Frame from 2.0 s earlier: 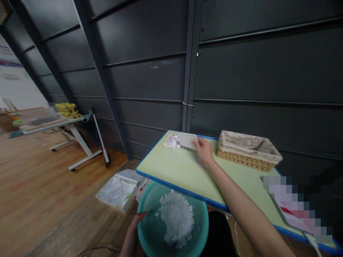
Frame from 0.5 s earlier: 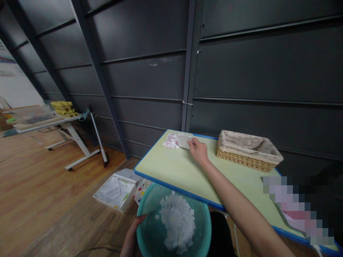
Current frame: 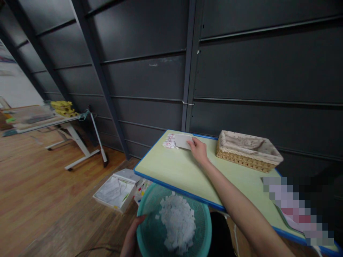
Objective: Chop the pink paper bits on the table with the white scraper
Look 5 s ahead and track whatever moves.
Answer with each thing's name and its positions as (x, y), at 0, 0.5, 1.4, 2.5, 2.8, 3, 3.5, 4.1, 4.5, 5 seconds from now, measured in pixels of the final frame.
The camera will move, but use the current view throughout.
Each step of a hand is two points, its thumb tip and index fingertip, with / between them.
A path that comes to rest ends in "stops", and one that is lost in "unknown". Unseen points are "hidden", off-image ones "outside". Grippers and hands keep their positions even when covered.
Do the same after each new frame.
white scraper: (183, 142) (181, 143) (181, 144) (187, 146) (189, 147) (192, 145) (194, 151) (190, 149) (190, 148) (183, 157)
small white paper scrap: hidden hidden hidden (180, 155) (181, 160) (181, 160) (181, 160) (179, 159) (179, 160) (174, 172)
right hand: (189, 141)/(187, 141) (187, 143)/(186, 142) (185, 146)/(183, 145) (194, 142)/(193, 141) (196, 142)/(194, 141) (198, 141)/(196, 140) (198, 144)/(196, 144) (196, 145)/(195, 145) (195, 144)/(194, 145) (187, 152)/(189, 153)

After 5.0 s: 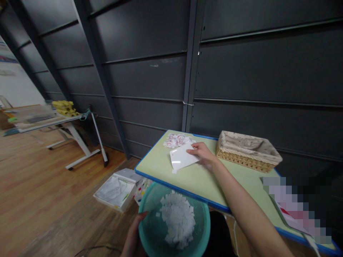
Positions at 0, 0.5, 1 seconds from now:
white scraper: (183, 157) (184, 146) (193, 147)
right hand: (187, 152)/(189, 153) (191, 146)/(192, 146) (198, 146)/(199, 146)

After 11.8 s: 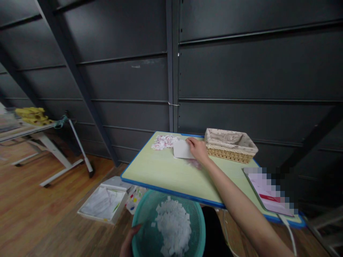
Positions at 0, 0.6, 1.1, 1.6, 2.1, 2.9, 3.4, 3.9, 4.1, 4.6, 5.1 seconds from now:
white scraper: (182, 149) (180, 158) (183, 150) (190, 149) (190, 149) (185, 151) (186, 153) (186, 153) (187, 155) (181, 154) (179, 155)
small white paper scrap: hidden hidden hidden (177, 155) (177, 155) (174, 160) (173, 161) (171, 164) (171, 163) (166, 163) (167, 165)
right hand: (189, 141)/(185, 141) (183, 146)/(180, 149) (188, 141)/(186, 143) (198, 139)/(195, 142) (198, 140)/(195, 142) (193, 142)/(190, 144) (191, 143)/(188, 145) (192, 143)/(189, 145) (192, 144)/(189, 147) (187, 144)/(185, 146) (183, 146)/(182, 147)

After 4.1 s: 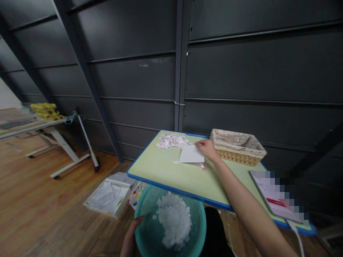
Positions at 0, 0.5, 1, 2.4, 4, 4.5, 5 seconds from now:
white scraper: (191, 154) (186, 153) (184, 154) (192, 140) (171, 145) (166, 143) (167, 144)
right hand: (197, 144)/(194, 146) (193, 144)/(190, 146) (188, 145)/(187, 146) (200, 136)/(200, 139) (179, 144)/(179, 144) (172, 144)/(171, 144) (173, 143)/(172, 142)

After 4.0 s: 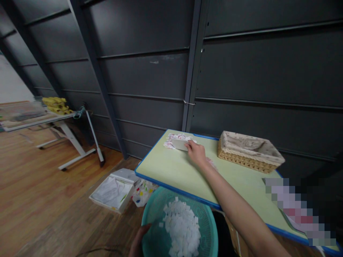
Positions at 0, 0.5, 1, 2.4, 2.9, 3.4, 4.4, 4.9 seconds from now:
white scraper: (180, 145) (174, 143) (175, 144) (178, 147) (188, 152) (192, 155) (196, 159) (194, 166)
small white paper scrap: hidden hidden hidden hidden (181, 164) (182, 166) (183, 172) (181, 175)
right hand: (187, 145)/(187, 145) (181, 144)/(179, 144) (182, 144)/(181, 143) (185, 145)/(185, 145) (195, 146)/(197, 148) (198, 150)/(198, 151) (202, 157)/(205, 156) (202, 168)/(206, 162)

